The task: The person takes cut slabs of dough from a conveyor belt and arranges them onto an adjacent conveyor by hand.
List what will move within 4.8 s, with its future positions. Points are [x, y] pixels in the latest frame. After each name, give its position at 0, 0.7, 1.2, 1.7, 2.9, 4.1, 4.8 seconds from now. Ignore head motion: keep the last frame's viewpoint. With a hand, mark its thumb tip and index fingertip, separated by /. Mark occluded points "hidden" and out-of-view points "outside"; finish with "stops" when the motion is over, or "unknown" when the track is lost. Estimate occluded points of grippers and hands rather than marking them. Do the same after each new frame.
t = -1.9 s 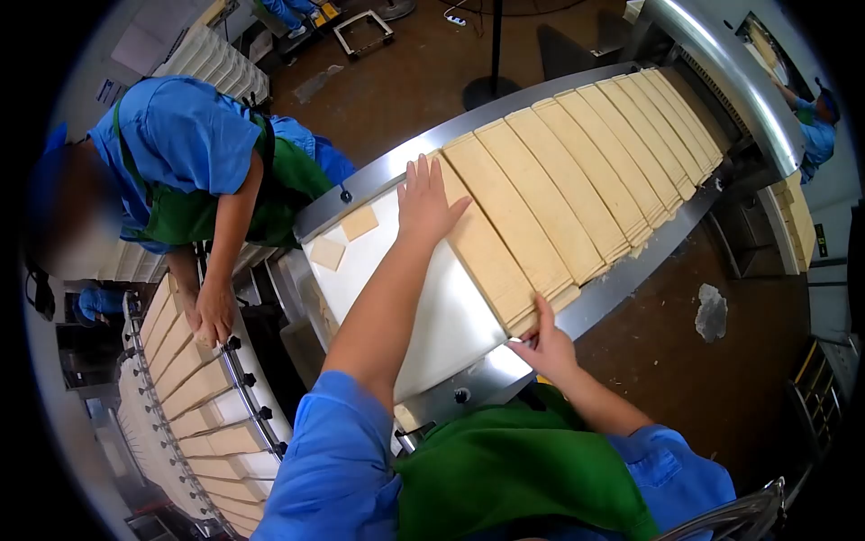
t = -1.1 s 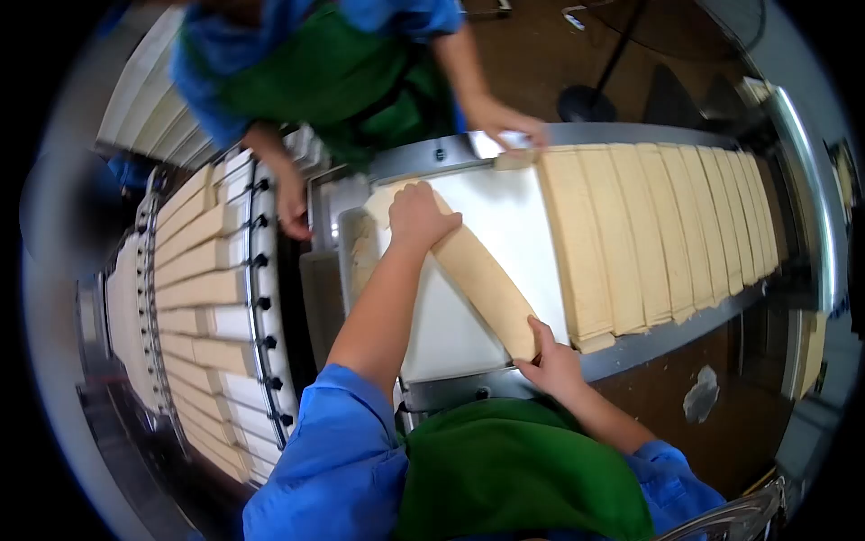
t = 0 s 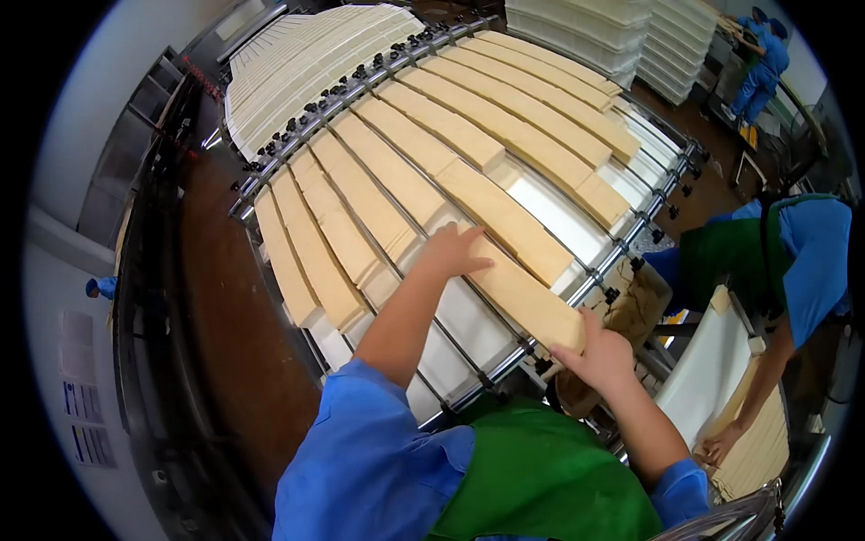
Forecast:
long dough slab: [520, 288] [498, 262] [485, 248] [474, 250] stops
long dough slab: hidden [740, 417] [740, 417] [740, 417] [732, 414] [496, 349] [456, 310]
left hand: [486, 266]/[478, 228] [547, 332]/[570, 310] [547, 330]/[561, 322] [579, 337]/[594, 311] [754, 380]/[761, 356] [459, 321]/[456, 281] [502, 372]/[521, 338]
right hand: [554, 352]/[586, 313] [612, 366]/[631, 338] [673, 454]/[688, 438] [702, 472]/[713, 471] [705, 463]/[721, 450] [527, 413]/[556, 377] [568, 394]/[585, 357]

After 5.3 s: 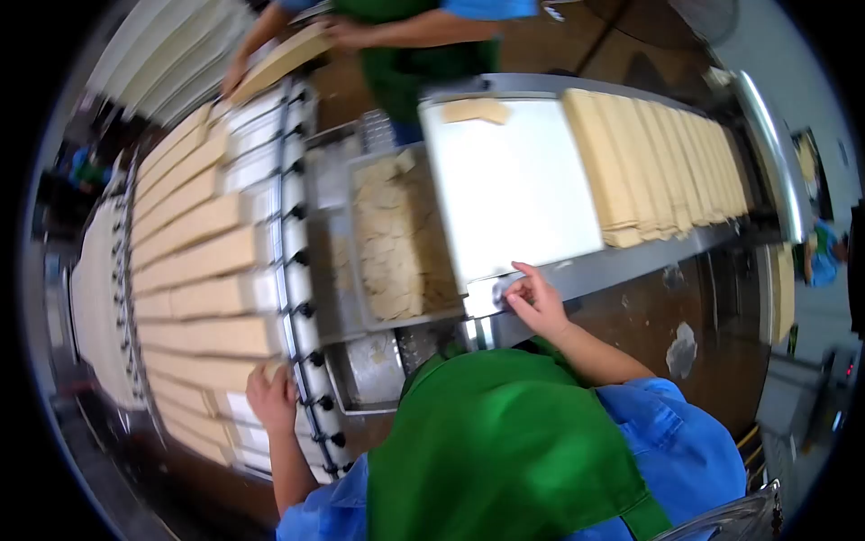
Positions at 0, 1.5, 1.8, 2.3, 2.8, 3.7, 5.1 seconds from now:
long dough slab: [592, 165] [589, 168] [529, 190] [449, 276] [286, 421] [237, 416] hidden
left hand: [287, 384]/[282, 368] [586, 121]/[568, 95] [496, 147]/[459, 129] [396, 302]/[373, 269] [236, 409]/[224, 403] [283, 431]/[265, 419] [600, 131]/[583, 101]
right hand: [510, 297]/[513, 265] [605, 233]/[617, 212] [582, 250]/[587, 209] [529, 288]/[533, 242] [323, 458]/[304, 419] [285, 428]/[271, 402] [612, 239]/[627, 218]

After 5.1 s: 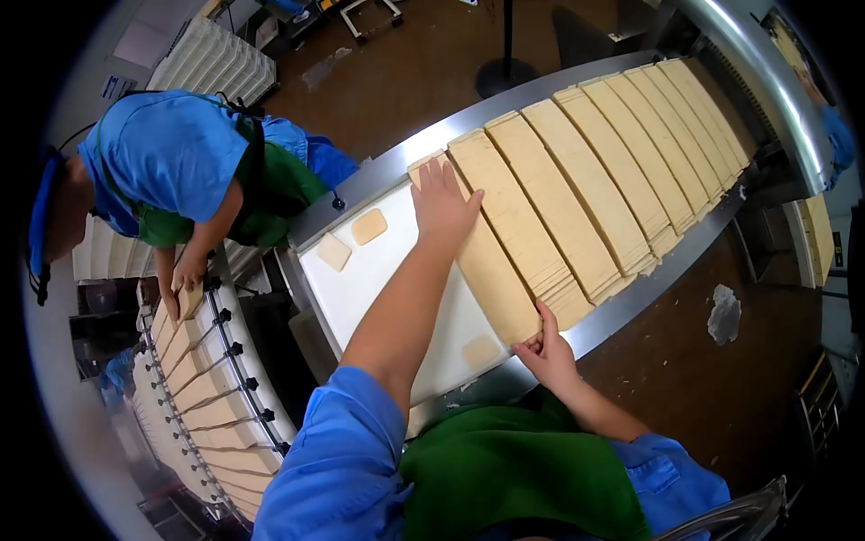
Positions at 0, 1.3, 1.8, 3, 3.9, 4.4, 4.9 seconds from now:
long dough slab: [489, 270] [350, 446] [330, 528] [292, 520] hidden hidden hidden
long dough slab: hidden hidden hidden [486, 250] [486, 250] [490, 250] [410, 334]
left hand: [478, 194]/[443, 163] [324, 465]/[293, 454] [297, 529]/[291, 524] [330, 534]/[309, 527] [447, 252]/[411, 202] [471, 170]/[441, 144] [353, 304]/[322, 299]
right hand: [514, 348]/[542, 302] [428, 456]/[397, 428] outside/[328, 540] [327, 535]/[309, 524] [519, 353]/[554, 305] [515, 339]/[542, 295] [481, 373]/[482, 324]

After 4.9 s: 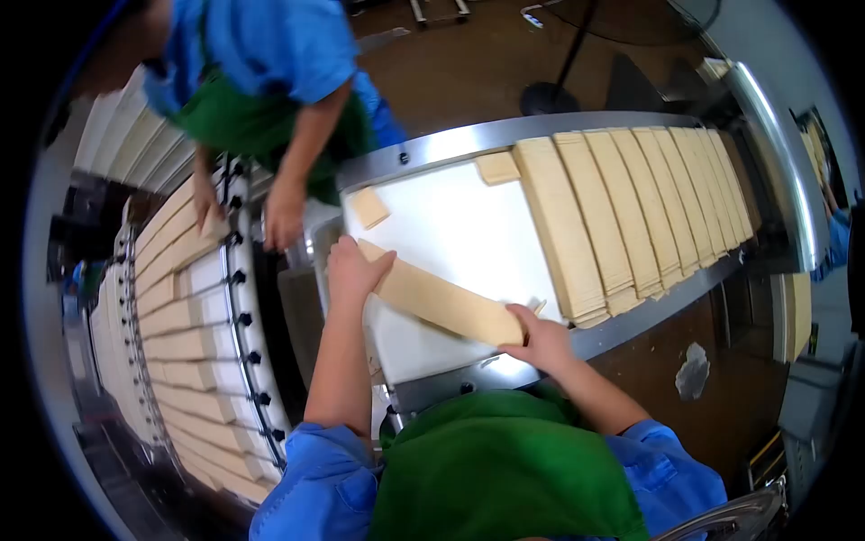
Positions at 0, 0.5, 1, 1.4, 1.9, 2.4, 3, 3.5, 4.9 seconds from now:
long dough slab: [443, 300] [349, 410] [267, 530] [251, 514] [239, 513] [225, 508] [222, 515] hidden hidden
long dough slab: hidden hidden hidden hidden hidden hidden [524, 244] [524, 244] [409, 328]
small square dough offcut: hidden hidden hidden hidden hidden [271, 522] [309, 422] hidden hidden
left hand: [391, 259]/[358, 247] [319, 417]/[291, 394] [272, 529]/[246, 512] [223, 484]/[225, 480] [226, 491]/[215, 488] [267, 514]/[251, 507] [241, 485]/[224, 477] [460, 283]/[449, 225] [378, 343]/[358, 287]
right hand: [501, 352]/[511, 307] [435, 407]/[429, 372] outside/[288, 517] [288, 530]/[282, 509] [273, 517]/[269, 501] [283, 522]/[269, 508] [341, 474]/[339, 445] [539, 366]/[575, 331] [489, 354]/[503, 304]

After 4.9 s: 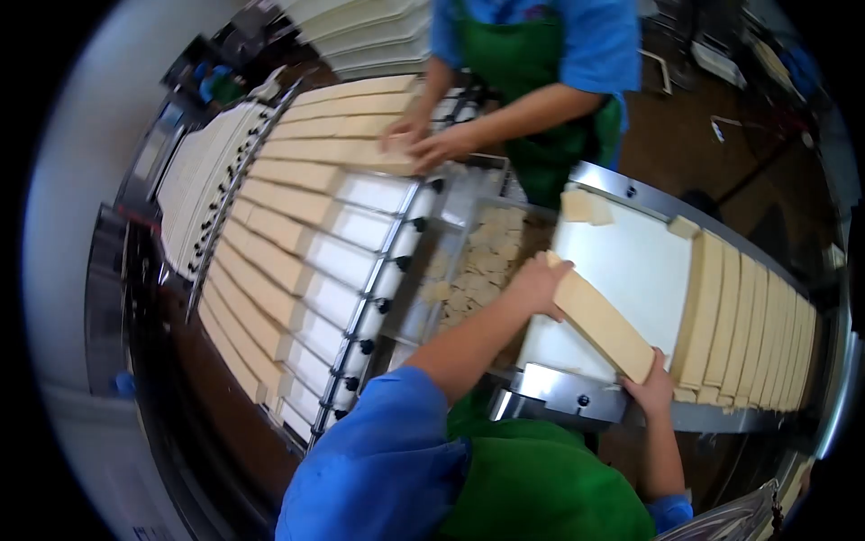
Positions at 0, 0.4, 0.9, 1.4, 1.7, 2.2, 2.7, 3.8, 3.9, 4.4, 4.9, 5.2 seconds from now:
long dough slab: [601, 322] [415, 291] [319, 260] [302, 255] [310, 256] [301, 248] stops
small square dough offcut: hidden hidden hidden [410, 277] [455, 296] hidden hidden hidden hidden hidden hidden hidden
left hand: [557, 321]/[569, 266] [373, 290]/[366, 248] [315, 254]/[307, 230] [360, 281]/[361, 250] [368, 280]/[372, 271] [364, 276]/[369, 258] [362, 274]/[368, 257] [363, 276]/[369, 259] [362, 275]/[369, 259] [364, 276]/[370, 260] [361, 274]/[368, 265] [371, 283]/[376, 258]
right hand: [623, 380]/[655, 346] [484, 347]/[507, 304] [348, 275]/[366, 245] [402, 280]/[413, 246] [498, 317]/[528, 287] [582, 460]/[594, 459] [580, 456]/[589, 454] [576, 464]/[580, 465] [576, 466]/[580, 466] [578, 471]/[584, 470] [584, 467]/[590, 466] [598, 468]/[605, 464]

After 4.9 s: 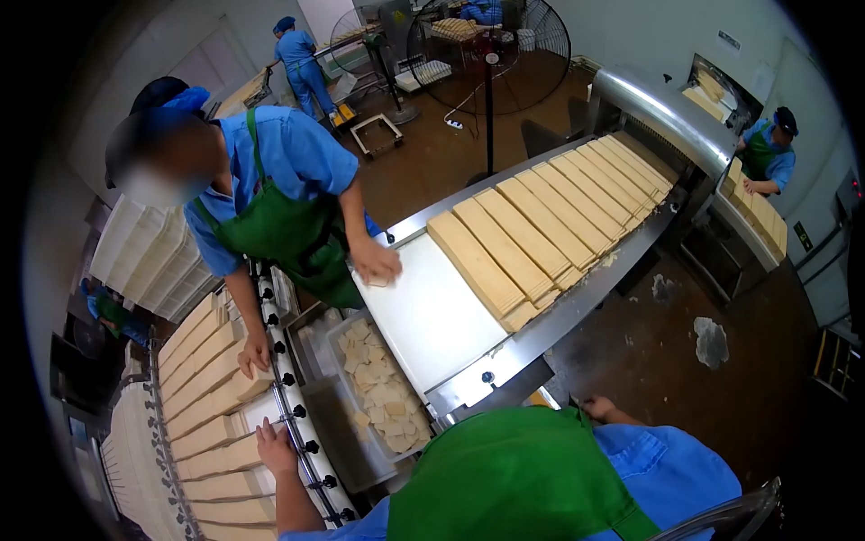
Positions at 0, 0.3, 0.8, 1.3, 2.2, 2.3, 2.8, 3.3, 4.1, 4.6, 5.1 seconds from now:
long dough slab: [474, 264] [474, 264] [474, 264] [480, 260] [427, 313] [417, 321] [271, 463] [247, 490] [244, 487] [246, 482] [246, 480]
left hand: [285, 437]/[284, 428] [297, 438]/[285, 420] [435, 285]/[416, 258] [467, 232]/[445, 218] [406, 333]/[388, 293] [401, 341]/[384, 308] [280, 475]/[253, 459] [260, 473]/[241, 461] [309, 471]/[301, 456] stops
right hand: [578, 407]/[583, 402] [582, 395]/[585, 387] [522, 347]/[530, 309] [511, 328]/[518, 299] [486, 343]/[489, 295] [483, 342]/[485, 303] [348, 451]/[322, 417] [290, 477]/[280, 453] [412, 398]/[401, 372] [518, 365]/[517, 345] [546, 357]/[546, 339]

